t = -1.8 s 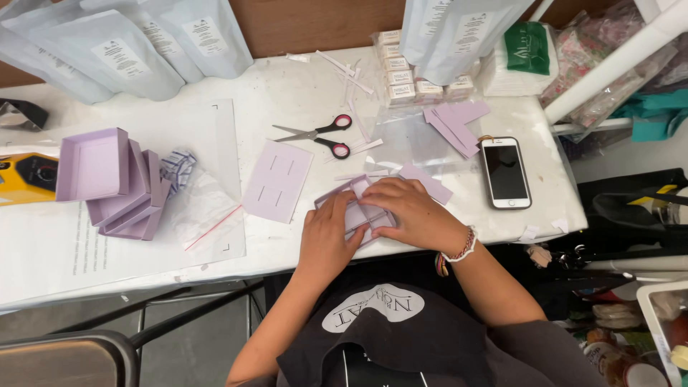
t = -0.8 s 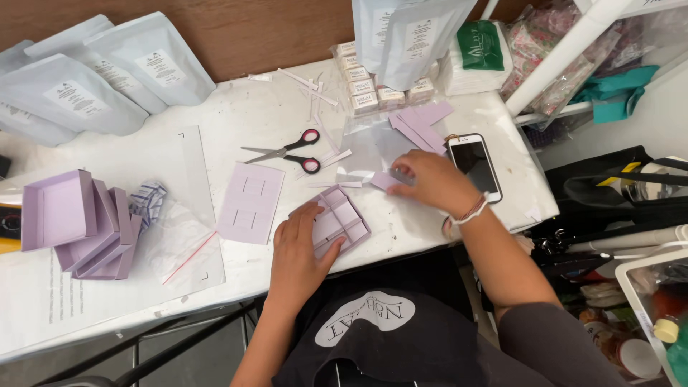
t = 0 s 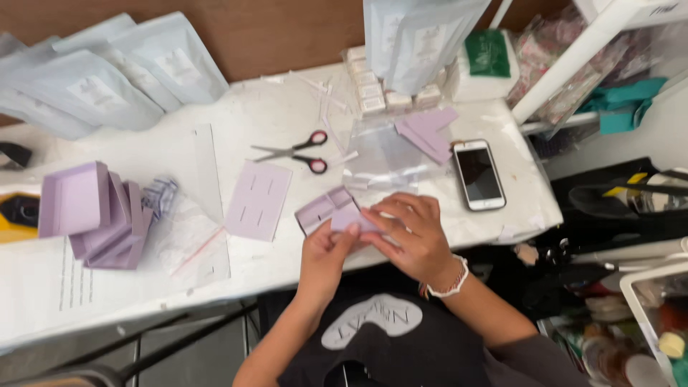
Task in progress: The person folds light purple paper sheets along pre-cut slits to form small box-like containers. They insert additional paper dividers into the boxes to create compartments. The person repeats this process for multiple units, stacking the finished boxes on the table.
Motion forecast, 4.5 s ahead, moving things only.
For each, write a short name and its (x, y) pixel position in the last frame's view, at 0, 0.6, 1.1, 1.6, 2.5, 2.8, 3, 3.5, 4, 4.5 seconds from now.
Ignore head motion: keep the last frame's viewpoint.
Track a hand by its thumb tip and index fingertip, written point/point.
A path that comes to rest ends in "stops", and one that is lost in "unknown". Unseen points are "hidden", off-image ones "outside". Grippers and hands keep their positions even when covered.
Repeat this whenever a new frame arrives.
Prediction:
purple paper box with compartments: (327, 213) (327, 213) (319, 226) (316, 229) (317, 235) (320, 225) stops
purple paper divider strip: (356, 220) (357, 258) (332, 245) (318, 232) (311, 236) (318, 233) stops
left hand: (352, 227)/(357, 226) (332, 268)/(337, 261) (317, 246)/(311, 230) (322, 245)/(314, 230) (324, 248)/(315, 229) (323, 247)/(316, 232) (323, 247)/(318, 243) (320, 248)/(317, 247) (320, 249)/(317, 248) (320, 249)/(314, 235)
right hand: (363, 232)/(365, 215) (381, 260)/(376, 251) (356, 239)/(353, 233) (318, 224)/(317, 220) (314, 227)/(313, 219) (328, 244)/(327, 236) (334, 240)/(331, 227) (330, 243)/(328, 232) (328, 244)/(322, 233) (327, 246)/(317, 235)

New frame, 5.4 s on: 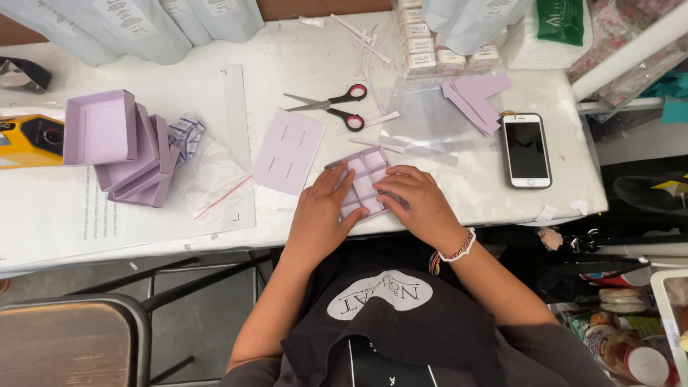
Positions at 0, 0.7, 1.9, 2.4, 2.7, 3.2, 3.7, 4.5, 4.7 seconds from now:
purple paper box with compartments: (361, 184) (366, 183) (346, 165) (254, 82) (257, 82) (251, 79) (248, 82) (248, 67) (248, 67)
left hand: (365, 212)/(351, 173) (359, 210)/(343, 166) (359, 201)/(315, 131) (290, 114)/(217, 55) (297, 113)/(256, 67) (294, 111)/(254, 65) (300, 113)/(253, 69) (268, 65)/(204, 25) (144, 120)/(110, 120)
right hand: (381, 198)/(375, 187) (389, 159)/(379, 151) (428, 185)/(425, 130) (434, 183)/(435, 141) (384, 183)/(372, 140) (259, 97)/(255, 66) (257, 82)/(250, 62) (410, 134)/(390, 94) (444, 155)/(427, 125)

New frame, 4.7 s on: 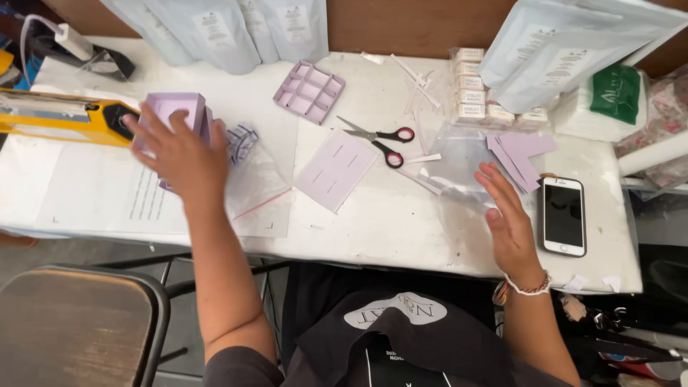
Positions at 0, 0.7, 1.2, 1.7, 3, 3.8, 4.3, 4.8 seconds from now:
empty purple paper box: (172, 116) (422, 221) (443, 220) stops
purple slotted paper sheet: (335, 170) (335, 170) (345, 179) (372, 202) (455, 266) (462, 287) (470, 278) (447, 288)
left hand: (214, 125)/(186, 120) (405, 254)/(395, 237) (339, 167)/(318, 154) (341, 189)/(337, 178) (410, 312)/(417, 318) (423, 275)/(432, 263) (431, 284)/(435, 238) (409, 259)/(428, 262)
right hand: (491, 210)/(476, 177) (495, 183)/(497, 157) (481, 216)/(480, 192) (411, 202)/(411, 175) (478, 297)/(475, 310) (441, 255)/(430, 253) (474, 262)/(470, 262) (474, 274)/(443, 262)

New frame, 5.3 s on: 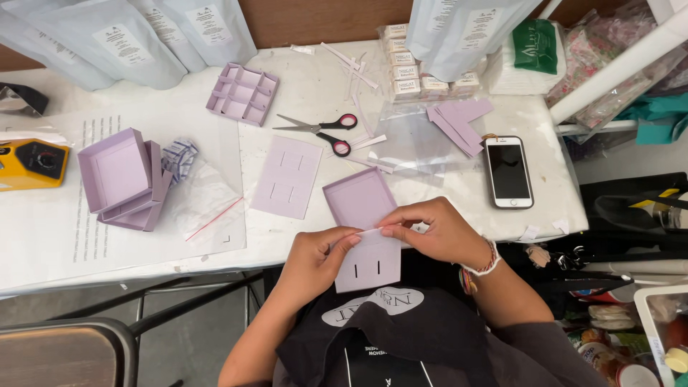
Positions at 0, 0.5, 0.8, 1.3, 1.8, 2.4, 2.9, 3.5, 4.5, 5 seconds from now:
purple slotted paper sheet: (369, 258) (361, 247) (370, 235) (372, 242) (379, 236) (371, 239) (380, 253) (378, 251) (372, 223) (378, 248)
left hand: (357, 233)/(371, 237) (356, 230)/(355, 229) (363, 243)/(365, 239) (360, 240)/(341, 212) (355, 232)/(361, 224) (356, 236)/(363, 232) (358, 249)/(368, 238) (355, 231)/(369, 241) (359, 225)/(363, 217) (345, 232)/(373, 220)
right hand: (384, 231)/(376, 227) (387, 250)/(378, 250) (375, 229)/(371, 204) (380, 230)/(379, 233) (391, 224)/(390, 221) (390, 227)/(385, 218) (412, 230)/(387, 243) (379, 232)/(384, 238) (390, 228)/(384, 207) (398, 225)/(389, 222)

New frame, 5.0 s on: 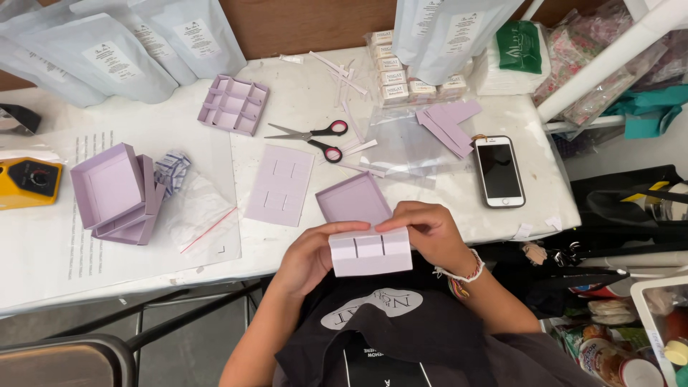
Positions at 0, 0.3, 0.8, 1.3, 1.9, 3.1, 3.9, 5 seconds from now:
purple slotted paper sheet: (370, 252) (372, 256) (364, 255) (364, 255) (363, 265) (355, 198) (346, 195) (363, 214)
left hand: (337, 237)/(365, 224) (357, 257)/(365, 237) (347, 235)/(360, 229) (344, 233)/(358, 224) (306, 319)/(345, 207) (351, 219)/(332, 171) (348, 214)/(342, 205) (341, 224)/(343, 201)
right hand: (389, 227)/(380, 225) (405, 238)/(383, 244) (388, 238)/(383, 236) (397, 251)/(382, 238) (396, 255)/(389, 249) (377, 185)/(374, 179) (364, 202)/(355, 199) (384, 209)/(385, 210)

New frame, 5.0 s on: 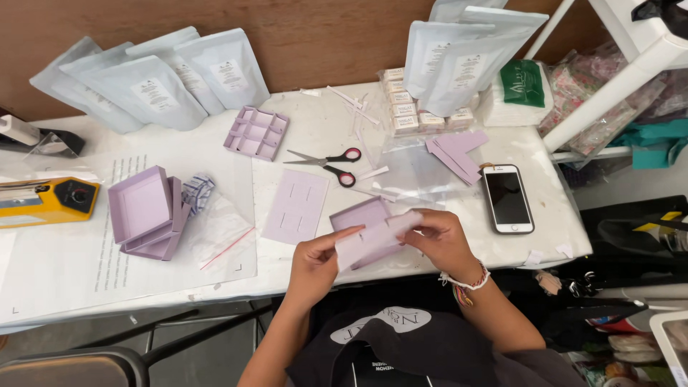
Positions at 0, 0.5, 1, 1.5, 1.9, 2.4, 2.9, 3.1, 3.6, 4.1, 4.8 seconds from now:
purple slotted paper sheet: (376, 239) (395, 282) (404, 284) (391, 277) (375, 235) (380, 240) (370, 236) stops
left hand: (355, 248)/(357, 226) (373, 250)/(379, 241) (388, 252)/(396, 248) (357, 283)/(381, 248) (349, 244)/(357, 244) (370, 271)/(329, 209) (360, 259)/(356, 227) (360, 258)/(359, 234) (360, 254)/(352, 230) (363, 254)/(351, 221) (359, 246)/(354, 240)
right hand: (396, 234)/(397, 235) (409, 241)/(401, 243) (408, 247)/(406, 247) (389, 239)/(392, 244) (425, 237)/(423, 232) (386, 221)/(381, 207) (374, 217)/(365, 210) (375, 216)/(369, 214) (381, 220)/(374, 219) (381, 220)/(380, 218) (384, 245)/(384, 233)

